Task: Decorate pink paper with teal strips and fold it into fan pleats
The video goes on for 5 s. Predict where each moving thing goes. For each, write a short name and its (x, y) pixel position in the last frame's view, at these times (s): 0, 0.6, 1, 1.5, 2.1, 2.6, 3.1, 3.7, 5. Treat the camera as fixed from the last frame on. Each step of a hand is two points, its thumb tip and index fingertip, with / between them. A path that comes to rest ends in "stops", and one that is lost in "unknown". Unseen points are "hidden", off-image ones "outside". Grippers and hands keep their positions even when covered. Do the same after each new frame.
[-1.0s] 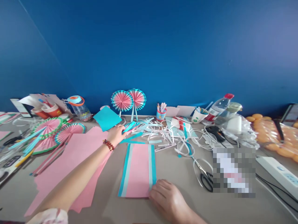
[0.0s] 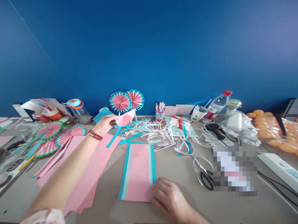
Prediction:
pink paper sheet with teal edge strips: (138, 172) (140, 166) stops
pleated pink and teal half-circle fan: (125, 119) (145, 175) (143, 183) (139, 188) (131, 194) (131, 191) stops
left hand: (118, 116)/(119, 119) (132, 183)/(136, 186) (126, 196)/(129, 196) (122, 208)/(128, 197) (114, 217)/(121, 203) (114, 216)/(121, 202) (115, 216)/(121, 203) (115, 216)/(122, 202) (113, 219)/(122, 204)
right hand: (153, 195)/(151, 197) (150, 190)/(144, 166) (146, 193)/(145, 162) (138, 183)/(140, 176) (132, 190)/(135, 184) (131, 189)/(134, 183) (131, 190)/(132, 181) (132, 176)/(133, 181) (136, 176)/(131, 176)

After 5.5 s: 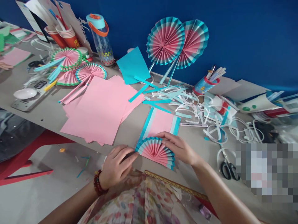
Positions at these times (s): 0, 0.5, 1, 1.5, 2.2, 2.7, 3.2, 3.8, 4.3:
pleated pink and teal half-circle fan: (156, 151) (156, 151) (156, 151) (159, 164) (154, 172) (151, 165) (150, 162) (154, 160) (154, 161)
left hand: (130, 161)/(138, 154) (130, 160)/(138, 152) (130, 159)/(139, 152) (137, 162)/(147, 152) (139, 167)/(146, 162) (136, 163)/(143, 159) (133, 162)/(140, 158) (132, 156)/(139, 152) (132, 158)/(140, 151)
right hand: (162, 140)/(154, 137) (162, 140)/(155, 137) (162, 141)/(154, 137) (161, 148)/(150, 139) (151, 153)/(146, 146) (158, 166)/(150, 161) (157, 165)/(148, 160) (159, 165)/(152, 156) (159, 165)/(153, 157)

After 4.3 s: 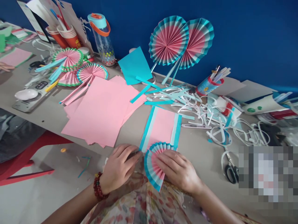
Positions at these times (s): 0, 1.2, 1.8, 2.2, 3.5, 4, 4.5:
pleated pink and teal half-circle fan: (156, 164) (154, 164) (155, 164) (155, 164) (197, 103) (188, 90) (188, 90)
left hand: (134, 160)/(142, 154) (134, 158)/(141, 149) (131, 155)/(141, 148) (131, 153)/(140, 148) (129, 150)/(138, 146) (134, 154)/(140, 146) (144, 151)/(146, 150)
right hand: (162, 169)/(156, 160) (159, 166)/(153, 160) (159, 167)/(153, 161) (159, 166)/(153, 160) (202, 111)/(198, 101) (169, 126)/(168, 118) (167, 158)/(164, 157)

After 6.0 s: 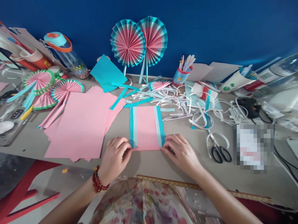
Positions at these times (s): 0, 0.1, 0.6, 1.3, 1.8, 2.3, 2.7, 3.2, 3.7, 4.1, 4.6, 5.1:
left hand: (130, 148)/(129, 151) (131, 148)/(129, 151) (131, 147)/(129, 151) (130, 148)/(130, 150) (130, 148)/(129, 150) (129, 147)/(129, 146) (129, 148)/(130, 143) (126, 149)/(137, 150) (127, 149)/(138, 150) (126, 149)/(140, 149) (128, 150)/(145, 148) (124, 158)/(137, 149)

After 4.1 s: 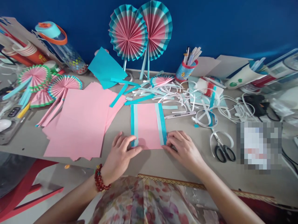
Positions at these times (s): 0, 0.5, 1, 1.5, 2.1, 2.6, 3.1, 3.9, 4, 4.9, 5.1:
pink paper sheet with teal edge strips: (148, 126) (148, 126) (148, 126) (148, 125) (149, 125) (148, 126) (149, 126) (149, 127) (150, 128) (153, 125) (158, 128)
left hand: (127, 148)/(142, 147) (129, 149)/(146, 147) (125, 158)/(138, 148) (148, 176)/(155, 154) (147, 195)/(153, 153) (147, 196)/(154, 153) (157, 189)/(157, 149) (134, 172)/(135, 147) (131, 165)/(133, 144) (144, 158)/(145, 141) (147, 154)/(152, 143)
right hand: (164, 145)/(169, 147) (165, 145)/(167, 145) (165, 145)/(168, 145) (165, 145)/(168, 146) (166, 153)/(161, 143) (174, 157)/(167, 144) (164, 162)/(160, 146) (167, 162)/(163, 145) (169, 160)/(164, 145) (160, 153)/(158, 154) (156, 159)/(147, 155)

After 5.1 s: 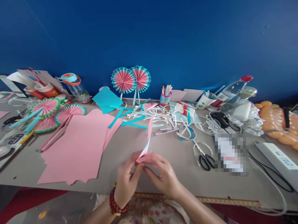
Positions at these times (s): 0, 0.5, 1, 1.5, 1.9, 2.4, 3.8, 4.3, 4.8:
pink paper sheet with teal edge strips: (147, 140) (141, 145) stops
left hand: (141, 163)/(144, 154) (141, 163)/(147, 159) (130, 168)/(131, 170) (131, 167)/(134, 165) (130, 165)/(132, 167) (131, 163)/(133, 167) (126, 183)/(132, 170) (127, 173)/(132, 167) (129, 167)/(130, 169)
right hand: (147, 166)/(140, 162) (153, 171)/(149, 168) (162, 170)/(157, 171) (146, 167)/(147, 167) (139, 167)/(142, 165) (140, 163)/(142, 164) (137, 163)/(142, 165) (134, 167)/(139, 166) (137, 167)/(140, 166)

